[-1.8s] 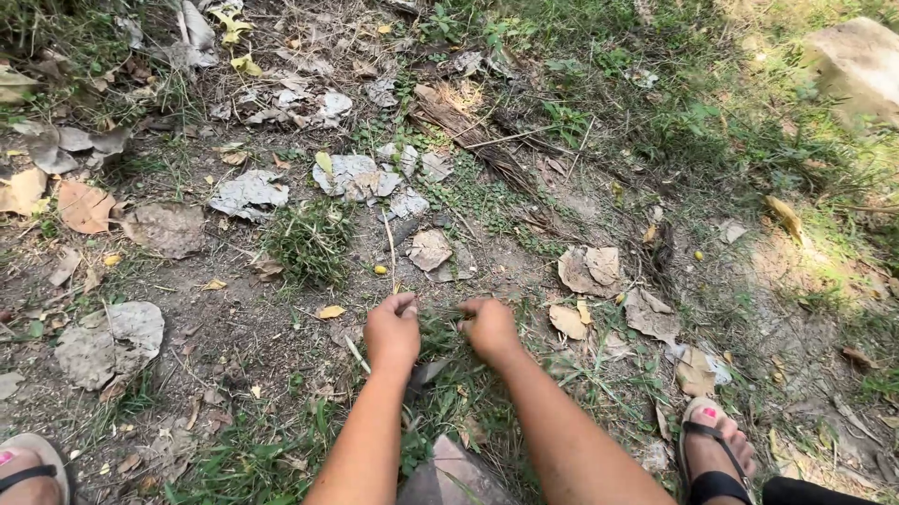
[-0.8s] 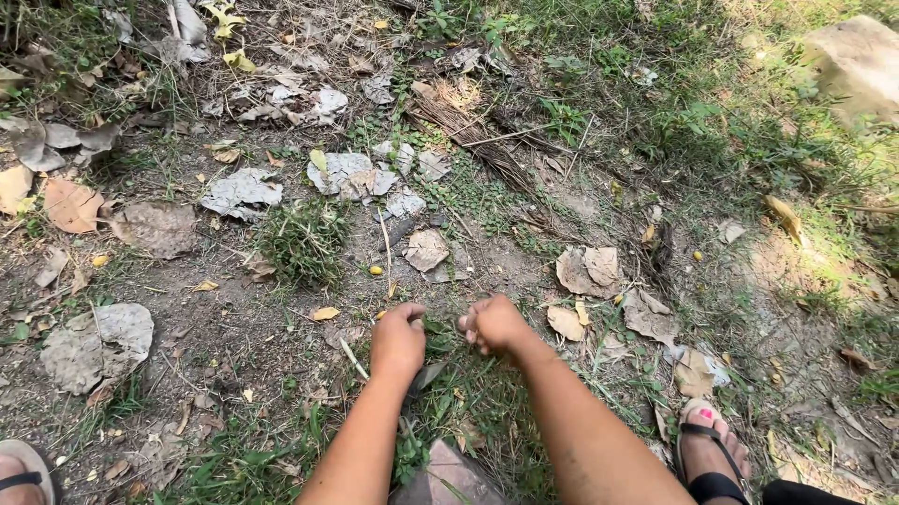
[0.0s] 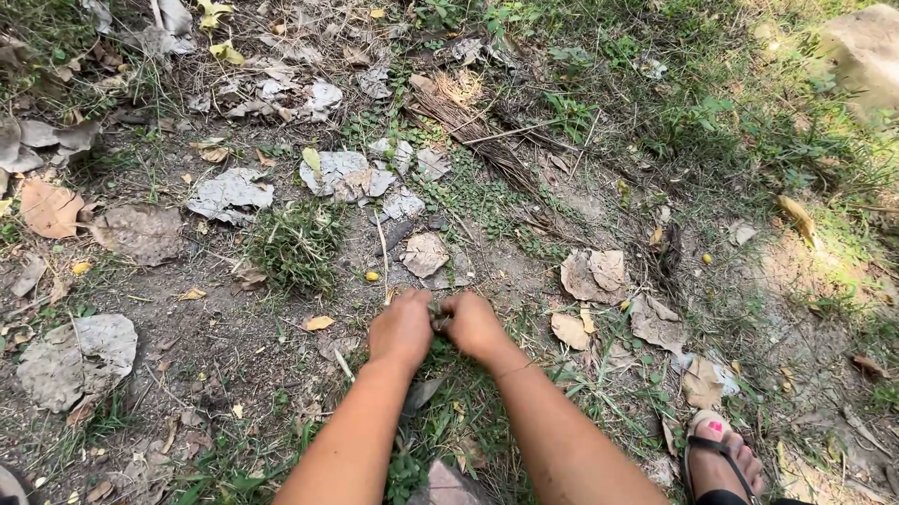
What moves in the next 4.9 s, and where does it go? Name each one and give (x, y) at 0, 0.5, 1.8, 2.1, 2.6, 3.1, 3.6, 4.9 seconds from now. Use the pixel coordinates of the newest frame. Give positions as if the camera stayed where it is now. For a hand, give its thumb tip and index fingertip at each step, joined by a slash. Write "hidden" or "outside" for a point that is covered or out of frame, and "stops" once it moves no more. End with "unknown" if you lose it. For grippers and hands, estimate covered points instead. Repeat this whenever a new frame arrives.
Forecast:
small tuft of grass: (435, 314) (423, 331) (460, 311) (453, 336) (386, 289) (312, 230) hidden hidden
left hand: (421, 311)/(427, 306) (415, 312)/(413, 302) (449, 297)/(460, 302) (456, 300)/(467, 298) (390, 273)/(398, 268) (304, 247)/(260, 197) (375, 369)/(399, 346) (371, 334)/(378, 337)
right hand: (439, 326)/(442, 319) (467, 312)/(466, 311) (466, 310)/(474, 314) (444, 337)/(443, 332) (382, 275)/(376, 269) (369, 262)/(359, 225) (435, 368)/(409, 355) (429, 352)/(431, 345)

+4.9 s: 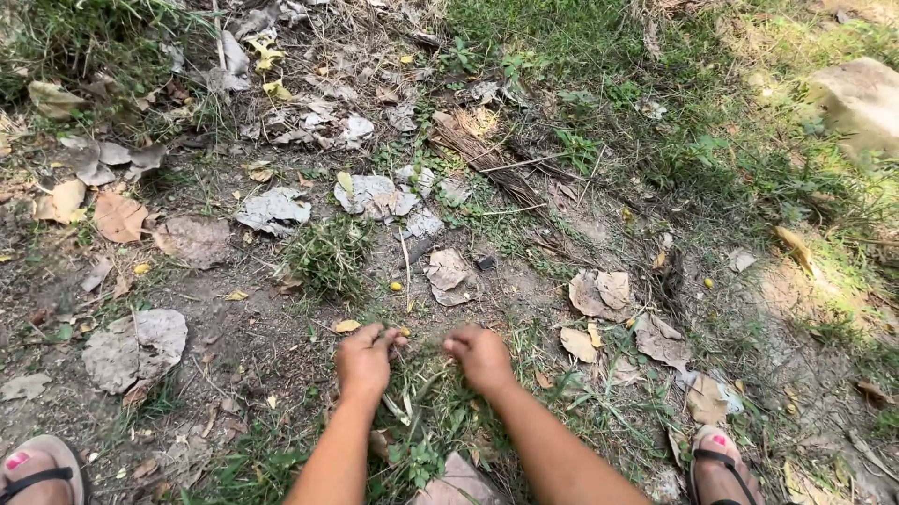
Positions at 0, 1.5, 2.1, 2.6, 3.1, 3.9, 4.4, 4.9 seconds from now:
bunch of green weeds: (419, 368) (406, 349) (404, 351) (411, 340) (406, 341) (416, 334) (423, 352) (462, 335)
left hand: (390, 330)/(396, 334) (388, 349)/(392, 353) (391, 349)/(391, 350) (405, 329)/(391, 334) (393, 334)/(391, 320) (408, 329)/(407, 341) (415, 363)/(415, 361) (450, 351)/(456, 345)
right hand: (442, 348)/(443, 343) (426, 352)/(426, 345) (433, 355)/(438, 349) (415, 349)/(422, 345) (414, 346)/(413, 340) (420, 347)/(424, 345) (428, 369)/(439, 363) (472, 351)/(468, 356)

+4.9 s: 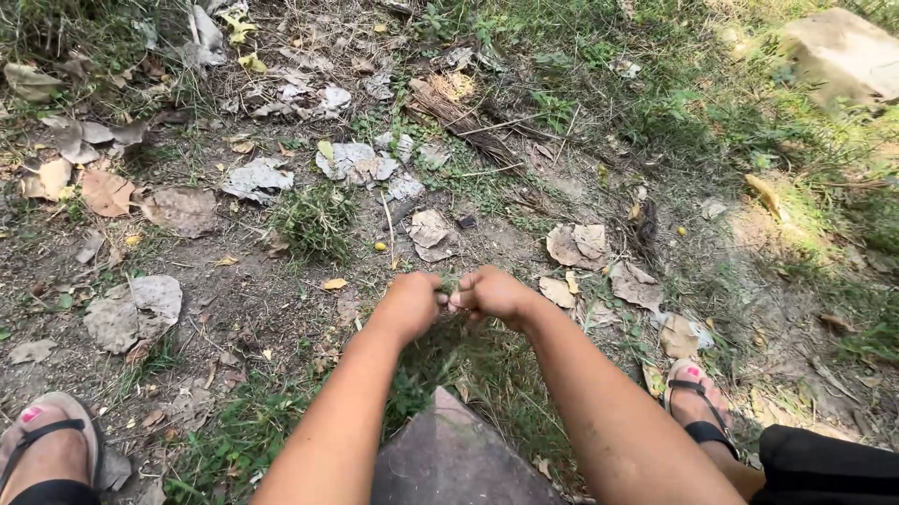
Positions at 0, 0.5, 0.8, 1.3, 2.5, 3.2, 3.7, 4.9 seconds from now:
bunch of green weeds: (448, 290) (445, 307) (461, 282) (495, 257) (453, 289) (450, 319) (451, 270) (448, 298)
left hand: (437, 305)/(443, 300) (434, 311)/(441, 305) (457, 292)/(456, 289) (490, 269)/(500, 268) (442, 296)/(441, 300) (436, 328)/(436, 323) (434, 282)/(445, 275) (452, 316)/(432, 307)
right hand: (458, 305)/(455, 309) (452, 319)/(460, 317) (479, 289)/(485, 288) (500, 273)/(517, 271) (468, 295)/(471, 295) (468, 329)/(474, 323) (458, 290)/(466, 293) (460, 312)/(469, 302)

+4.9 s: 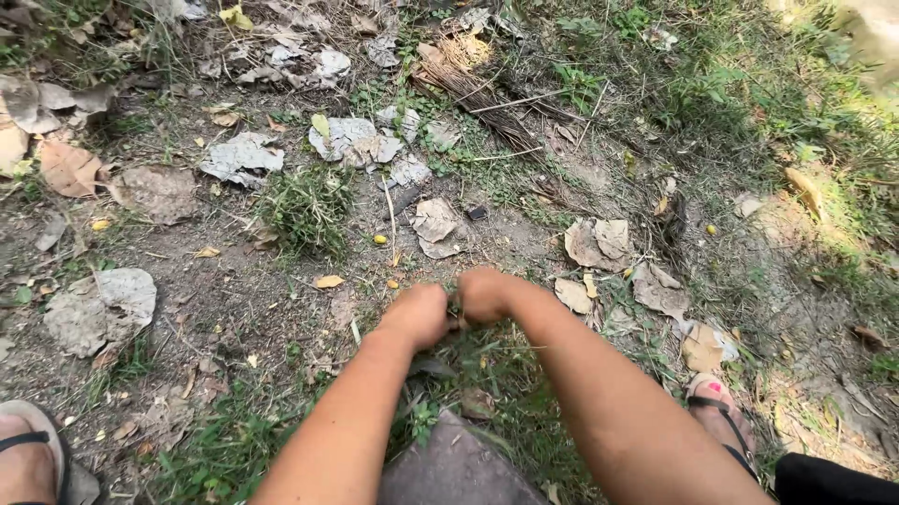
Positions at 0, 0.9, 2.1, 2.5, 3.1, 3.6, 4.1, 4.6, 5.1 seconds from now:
bunch of green weeds: (454, 306) (396, 228) (414, 299) (394, 295) (389, 291) (383, 343) (398, 354) (370, 321) (360, 361)
left hand: (458, 329)/(436, 316) (377, 250)/(385, 240) (419, 333)/(400, 321) (394, 320)/(377, 315) (360, 292)/(362, 290) (366, 359)/(363, 346) (389, 385)/(396, 378) (354, 357)/(352, 345) (336, 385)/(333, 377)
right hand: (467, 321)/(476, 310) (401, 238)/(395, 242) (420, 327)/(424, 323) (388, 321)/(396, 312) (380, 333)/(388, 306) (385, 385)/(393, 366) (403, 390)/(414, 373) (378, 340)/(382, 326) (377, 390)/(377, 381)

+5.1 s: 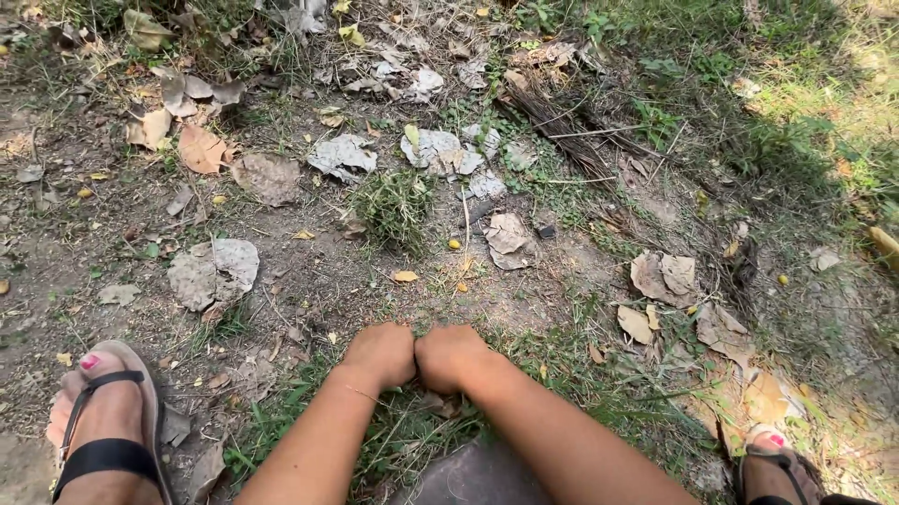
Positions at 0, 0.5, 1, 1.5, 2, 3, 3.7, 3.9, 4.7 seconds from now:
bunch of green weeds: (417, 351) (414, 369) (422, 312) (431, 245) (432, 271) (411, 224) stops
left hand: (402, 364)/(399, 358) (396, 389)/(393, 380) (399, 335)/(403, 330) (410, 265)/(404, 253) (407, 297)/(415, 272) (359, 260)/(355, 227) (380, 339)/(382, 353) (383, 321)/(379, 319) (370, 325)/(371, 321)
right hand: (439, 375)/(438, 367) (437, 397)/(441, 390) (442, 344)/(440, 336) (449, 256)/(456, 260) (451, 283)/(456, 278) (412, 262)/(415, 254) (464, 341)/(458, 342) (460, 304)/(459, 301) (410, 314)/(407, 309)

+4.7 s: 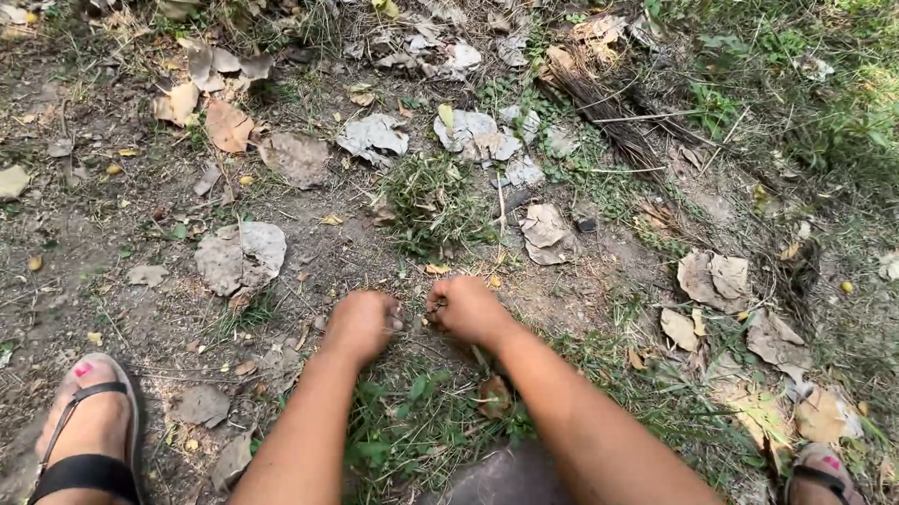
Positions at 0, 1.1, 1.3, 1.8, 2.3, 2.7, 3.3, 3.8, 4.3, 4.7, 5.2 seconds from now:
handful of grass and dry stems: (437, 311) (455, 343) (464, 333) (503, 325) (508, 356) (519, 360) (524, 348) (497, 344) (521, 389) (610, 379) (547, 332)
small curled brown leaf: (493, 397) (493, 397) (493, 397) (493, 397) (493, 397) (493, 397) (493, 397) (493, 397) (493, 397) (512, 348) (508, 345)
left hand: (393, 324)/(394, 320) (440, 345)/(442, 345) (448, 337)/(454, 338) (469, 339)/(473, 328) (498, 363)/(498, 324) (509, 364)/(518, 347) (500, 337)/(502, 335) (469, 325)/(469, 330) (457, 327)/(465, 322) (486, 350)/(486, 323) (489, 346)/(491, 350)
right hand: (435, 315)/(431, 309) (464, 347)/(454, 338) (476, 338)/(470, 329) (507, 338)/(501, 331) (520, 350)/(552, 346) (531, 362)/(535, 360) (552, 340)/(546, 338) (507, 364)/(507, 325) (531, 396)/(526, 394) (605, 366)/(591, 361) (561, 356)/(579, 329)

